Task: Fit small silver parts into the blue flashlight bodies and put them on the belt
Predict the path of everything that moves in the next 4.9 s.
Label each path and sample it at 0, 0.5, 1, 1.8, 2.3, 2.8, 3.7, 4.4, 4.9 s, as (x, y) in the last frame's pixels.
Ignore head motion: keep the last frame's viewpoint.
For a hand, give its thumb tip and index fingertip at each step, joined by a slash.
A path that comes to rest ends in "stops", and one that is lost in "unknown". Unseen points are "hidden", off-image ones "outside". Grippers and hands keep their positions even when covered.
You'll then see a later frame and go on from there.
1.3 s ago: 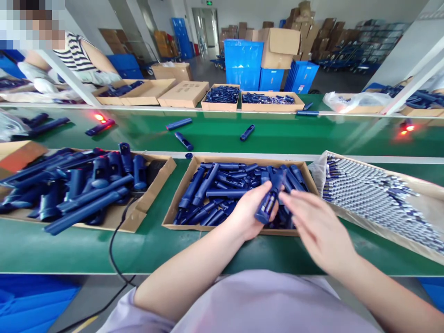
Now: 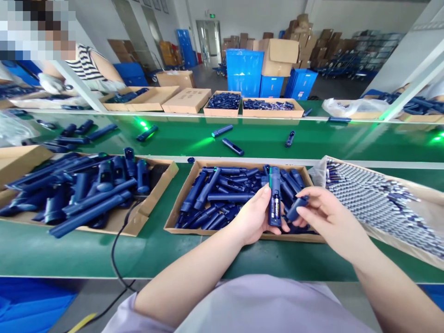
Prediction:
blue flashlight body: (275, 196) (279, 194) (282, 198) (281, 185) (258, 131) (392, 145) stops
blue flashlight body: (146, 133) (146, 133) (146, 133) (146, 133) (146, 133) (204, 163) (291, 208) (275, 194) (273, 193)
blue battery cover: (297, 208) (282, 213) (279, 212) (276, 194) hidden hidden hidden hidden hidden
left hand: (273, 188)/(280, 194) (280, 194)/(286, 189) (278, 191)/(293, 199) (279, 189)/(281, 197) (248, 141)/(242, 140) (240, 120)/(234, 123) (285, 183)/(297, 190) (269, 177)/(274, 181) (268, 176)/(273, 180)
right hand: (299, 209)/(296, 198) (288, 206)/(283, 202) (286, 207)/(283, 198) (335, 251)/(331, 237) unknown

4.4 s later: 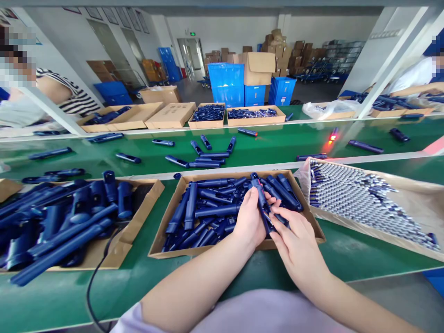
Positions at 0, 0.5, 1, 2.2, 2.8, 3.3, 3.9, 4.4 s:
blue flashlight body: (262, 203) (260, 202) (269, 212) (279, 222) (277, 223) (274, 226) (272, 242) (276, 257)
small silver and blue battery: (266, 216) (262, 211) (265, 224) hidden (272, 226) hidden hidden hidden
small silver and blue battery: hidden hidden hidden hidden hidden hidden (290, 270) (302, 283)
left hand: (255, 187)/(261, 189) (254, 186)/(259, 189) (268, 188)/(281, 192) (284, 208)/(291, 217) (283, 210)/(300, 219) (293, 218)/(298, 216) (295, 228)/(300, 234) (298, 243)/(303, 256)
right hand: (274, 231)/(268, 215) (266, 235)/(262, 214) (311, 179)/(315, 180) (285, 247)/(272, 234) (317, 173)/(317, 175) (310, 178)/(312, 177) (301, 272)/(291, 265) (322, 282)/(302, 271)

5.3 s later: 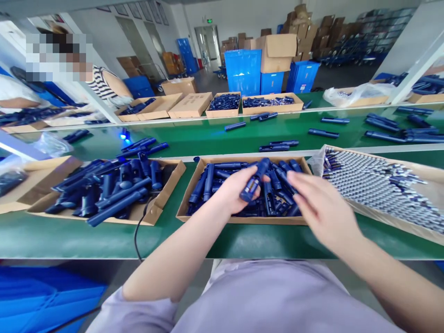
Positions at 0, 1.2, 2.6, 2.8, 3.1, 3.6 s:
blue flashlight body: (255, 180) (264, 184) (270, 185) (263, 180) (228, 138) (195, 141)
blue battery cover: hidden (280, 188) (268, 194) (260, 191) hidden hidden
left hand: (258, 169)/(264, 173) (275, 183)/(272, 182) (272, 179)/(276, 185) (269, 177)/(273, 180) (232, 142)/(231, 142) unknown
right hand: (299, 198)/(288, 184) (289, 187)/(287, 179) (275, 192)/(276, 174) (309, 201)/(304, 187) (336, 231)/(333, 214) (335, 230)/(330, 218)

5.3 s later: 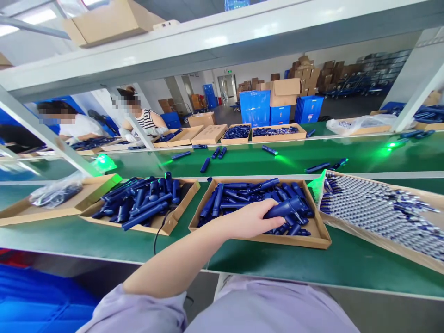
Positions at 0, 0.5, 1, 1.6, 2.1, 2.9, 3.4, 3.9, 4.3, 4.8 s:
blue flashlight body: (284, 208) (275, 209) (283, 207) (280, 203) (281, 203) (280, 202) (280, 206) (283, 210) (285, 213) (286, 216)
small silver and blue battery: hidden hidden hidden (322, 190) (282, 212) (280, 211) (279, 213) (280, 216) hidden hidden
left hand: (286, 221)/(281, 217) (277, 200)/(283, 214) (291, 203)/(286, 207) (280, 194)/(286, 197) (280, 195)/(285, 194) (279, 192)/(281, 195) (280, 195)/(290, 200) (285, 197)/(296, 204) (288, 201)/(290, 208) (288, 205)/(295, 212)

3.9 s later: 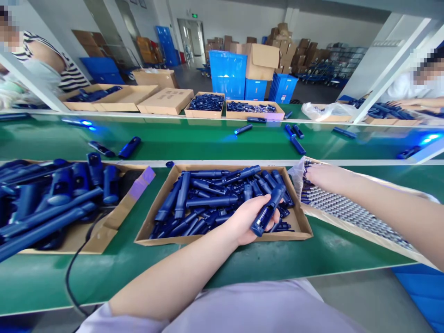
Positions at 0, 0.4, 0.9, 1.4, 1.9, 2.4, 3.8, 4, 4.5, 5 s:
blue flashlight body: (268, 210) (269, 214) (269, 215) (268, 216) (267, 221) (267, 219) (254, 197) (255, 197) (258, 199) (265, 203)
small silver and blue battery: hidden hidden hidden hidden (273, 223) (280, 215) (257, 204) (256, 204) (262, 207) (266, 213)
left hand: (270, 195)/(283, 203) (273, 198)/(276, 208) (272, 202)/(279, 210) (273, 203)/(282, 213) (277, 205)/(280, 214) (276, 204)/(280, 214) (254, 186)/(266, 187) (254, 186)/(267, 185) (258, 185)/(267, 194) (268, 192)/(273, 199)
right hand: (316, 176)/(312, 182) (284, 216)/(271, 214) (308, 185)/(302, 185) (303, 176)/(303, 177) (286, 220)/(274, 216) (283, 214)/(280, 208) (274, 221)/(271, 220) (268, 225)/(265, 221) (289, 207)/(283, 199) (289, 208)/(280, 203)

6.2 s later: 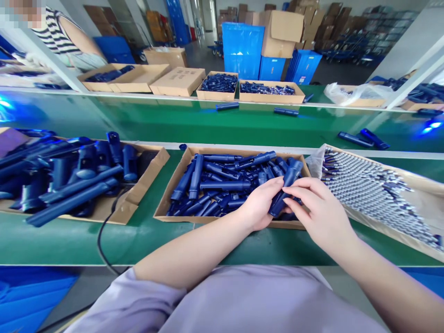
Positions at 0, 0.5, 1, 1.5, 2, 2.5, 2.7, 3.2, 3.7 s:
blue flashlight body: (285, 189) (283, 188) (316, 190) (233, 125) stops
blue flashlight body: (261, 159) (261, 159) (261, 159) (257, 157) (273, 166) (282, 182) (281, 182) (274, 178) (276, 180)
small silver and blue battery: hidden hidden hidden hidden hidden (289, 191) (286, 192) (279, 190) (279, 189)
left hand: (288, 180)/(291, 185) (288, 177)/(294, 184) (307, 182)/(304, 181) (257, 151)/(256, 146) (289, 155)/(283, 158) (278, 165)/(286, 168) (276, 165)/(285, 168) (272, 163)/(277, 166) (272, 163)/(279, 167)
right hand: (289, 198)/(284, 190) (326, 202)/(316, 187) (336, 238)/(331, 223) (339, 231)/(334, 219) (322, 174)/(323, 179) (296, 199)/(294, 200) (290, 193)/(289, 194) (287, 202)/(280, 188) (303, 185)/(294, 175)

